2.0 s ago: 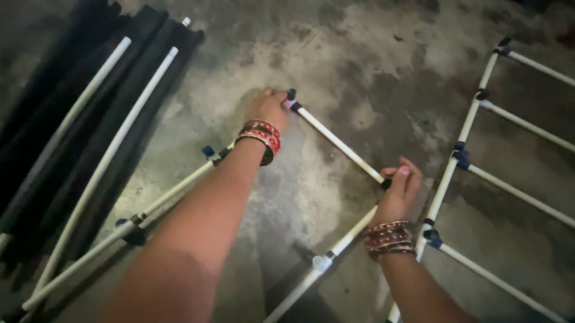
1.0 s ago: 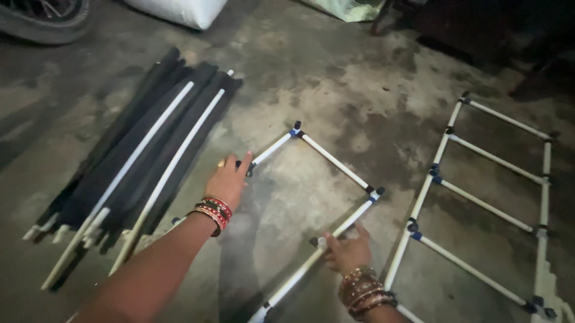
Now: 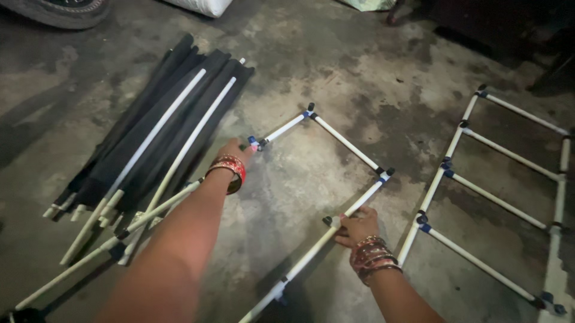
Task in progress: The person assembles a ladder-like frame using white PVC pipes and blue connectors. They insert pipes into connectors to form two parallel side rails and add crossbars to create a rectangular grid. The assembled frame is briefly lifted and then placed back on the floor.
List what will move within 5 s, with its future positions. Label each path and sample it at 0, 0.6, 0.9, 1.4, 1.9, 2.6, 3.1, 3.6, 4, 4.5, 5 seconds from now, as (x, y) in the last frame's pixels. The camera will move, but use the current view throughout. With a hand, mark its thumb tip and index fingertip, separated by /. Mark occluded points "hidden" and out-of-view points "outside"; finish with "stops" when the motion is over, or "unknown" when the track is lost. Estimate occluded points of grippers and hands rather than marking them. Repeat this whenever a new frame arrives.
partly assembled white pipe frame with blue connectors: (283, 193) (286, 192) (288, 193) (280, 230) (280, 230) (280, 230) (280, 230) (274, 224) stops
short white PVC pipe with dark mark: hidden hidden hidden outside outside outside (291, 177) (291, 178) (296, 184) (302, 177) (299, 179)
left hand: (256, 147)/(240, 142) (255, 148)/(253, 148) (255, 149)/(249, 144) (342, 183)/(343, 159) (450, 300)/(452, 278) (460, 284)/(454, 259) (317, 200)/(312, 200) (322, 196)/(314, 192) (324, 201)/(320, 199) stops
right hand: (340, 216)/(357, 209) (338, 212)/(344, 212) (340, 212)/(342, 212) (406, 249)/(423, 245) outside outside (367, 248)/(366, 241) (354, 219)/(352, 226) stops

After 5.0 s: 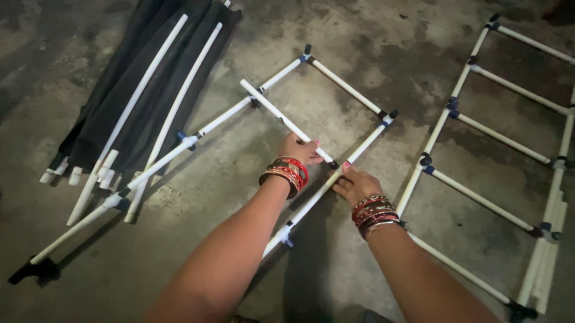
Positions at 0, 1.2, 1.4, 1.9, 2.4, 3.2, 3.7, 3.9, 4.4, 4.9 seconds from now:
partly assembled white pipe frame with blue connectors: (262, 164) (246, 154) (247, 151) (245, 150) (243, 151) (245, 155) (246, 156) (247, 156) (247, 159) (256, 163)
short white PVC pipe with dark mark: (287, 122) (283, 126) (278, 117) (273, 120) (273, 120) (273, 122) (274, 121) (274, 122) (274, 126) (284, 133)
left hand: (317, 142)/(313, 141) (235, 103)/(227, 88) (246, 95)/(241, 77) (242, 87)/(249, 78) (237, 92)/(245, 81) (247, 88)/(241, 86) (244, 90)/(238, 83) (244, 90)/(237, 83) (246, 95)/(241, 91) (245, 93)/(242, 89)
right hand: (346, 164)/(344, 168) (326, 154)/(335, 141) (306, 144)/(309, 131) (302, 144)/(301, 139) (303, 144)/(301, 140) (304, 144)/(302, 141) (303, 144)/(301, 140) (303, 143)/(301, 141) (302, 146)/(300, 143) (331, 147)/(350, 140)

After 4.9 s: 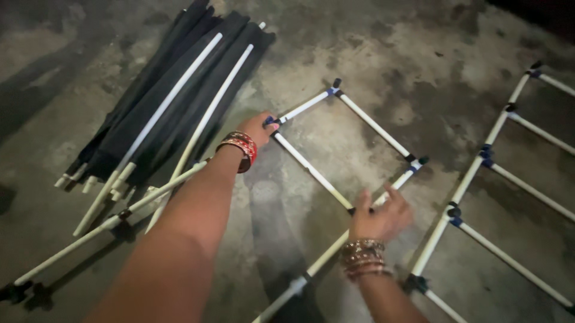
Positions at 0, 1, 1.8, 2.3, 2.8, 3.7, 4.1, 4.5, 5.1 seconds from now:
partly assembled white pipe frame with blue connectors: (280, 199) (285, 202) (295, 203) (300, 208) (302, 211) (303, 213) (304, 210) (300, 208) (293, 205)
short white PVC pipe with dark mark: (313, 171) (328, 167) (322, 170) (315, 167) (316, 173) (319, 175) (320, 170) (322, 170) (331, 174)
left hand: (277, 126)/(274, 121) (282, 131)/(276, 124) (285, 132)/(282, 126) (290, 135)/(288, 130) (292, 136)/(289, 130) (299, 132)/(296, 125) (299, 133)/(292, 127) (296, 130)/(289, 124) (285, 132)/(286, 118)
right hand: (362, 194)/(382, 189) (369, 203)/(379, 205) (329, 143)/(317, 117) (312, 125)/(308, 119) (308, 127)/(308, 122) (310, 127)/(306, 123) (352, 102)/(380, 78) (340, 96)/(352, 93) (387, 208)/(418, 207)

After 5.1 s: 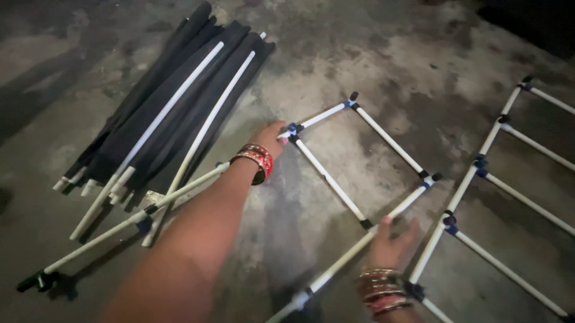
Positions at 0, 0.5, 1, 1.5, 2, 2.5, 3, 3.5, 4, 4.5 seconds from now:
partly assembled white pipe frame with blue connectors: (292, 211) (291, 207) (296, 196) (298, 208) (291, 200) (290, 189) (292, 185) (291, 179) (307, 177) (307, 177)
short white PVC pipe with dark mark: (331, 180) (332, 176) (333, 169) (344, 135) stops
white pipe rail section with connectors: hidden hidden outside outside (214, 311) (219, 291) (238, 295) (283, 311) (313, 310) (313, 310)
left hand: (284, 138)/(285, 124) (282, 135)/(293, 127) (301, 175)/(302, 157) (317, 305)/(312, 278) (310, 276)/(314, 271) (322, 251)/(312, 248) (328, 248)/(321, 231) (323, 236)/(324, 222) (393, 250)/(381, 225) outside/(563, 313)
right hand: (386, 214)/(417, 212) (385, 203)/(402, 209) (381, 221)/(384, 223) (347, 244)/(346, 257) (346, 237)/(345, 245) (348, 220)/(347, 227) (356, 210)/(355, 219) (351, 207)/(351, 218) (414, 226)/(408, 221) outside

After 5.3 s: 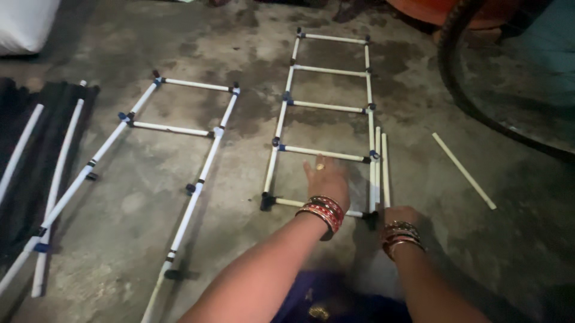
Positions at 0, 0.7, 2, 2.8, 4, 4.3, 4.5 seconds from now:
partly assembled white pipe frame with blue connectors: (146, 175) (146, 175) (146, 185) (151, 185) (157, 181) (152, 182) (145, 180)
short white PVC pipe: (385, 175) (262, 115) (149, 191) (161, 186) (160, 186) (157, 185) (150, 185)
white pipe rail section with connectors: (168, 262) (168, 262) (195, 268) (200, 271) (194, 266) stops
left hand: (339, 182)/(341, 169) (273, 125)/(275, 132) (174, 186)/(167, 189) (186, 186)/(189, 188) (104, 178)/(106, 181) (92, 172)/(102, 182) (95, 166)/(96, 184)
right hand: (389, 218)/(393, 219) (302, 152)/(305, 154) (219, 187)/(218, 188) (223, 190)/(221, 191) (213, 190)/(211, 190) stops

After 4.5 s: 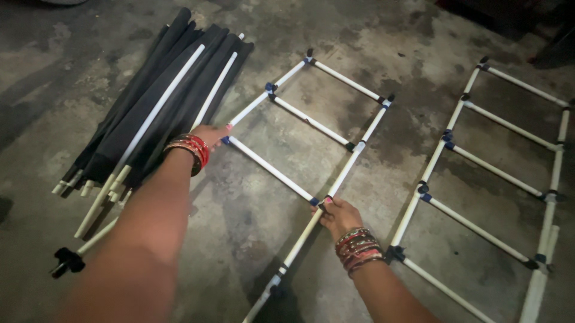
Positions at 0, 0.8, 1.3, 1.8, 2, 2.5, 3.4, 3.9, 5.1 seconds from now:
partly assembled white pipe frame with blue connectors: (276, 165) (278, 167) (275, 168) (274, 169) (274, 169) (276, 168) (280, 169) (302, 160) (325, 160)
short white PVC pipe with dark mark: (311, 121) (311, 121) (311, 121) (311, 121) (311, 121) (311, 121) (311, 121) (335, 116) (351, 114)
short white PVC pipe: (270, 168) (271, 172) (271, 173) (270, 174) (269, 173) (271, 171) (274, 173) (296, 165) (319, 156)
white pipe rail section with connectors: (279, 274) (281, 276) (285, 277) (284, 278) (285, 277) (284, 277) (285, 278) (256, 299) (263, 273)
left hand: (233, 127)/(223, 143) (235, 130)/(229, 142) (226, 129)/(226, 140) (224, 131)/(224, 141) (225, 131)/(224, 140) (223, 127)/(219, 144) (230, 129)/(224, 139) (254, 124)/(243, 128) (286, 270)/(287, 257)
right hand: (328, 202)/(324, 201) (326, 199)/(323, 201) (329, 201)/(323, 201) (328, 202)/(324, 201) (328, 201)/(324, 201) (329, 201)/(325, 201) (330, 200)/(326, 201) (346, 194)/(345, 198) (348, 229)/(345, 223)

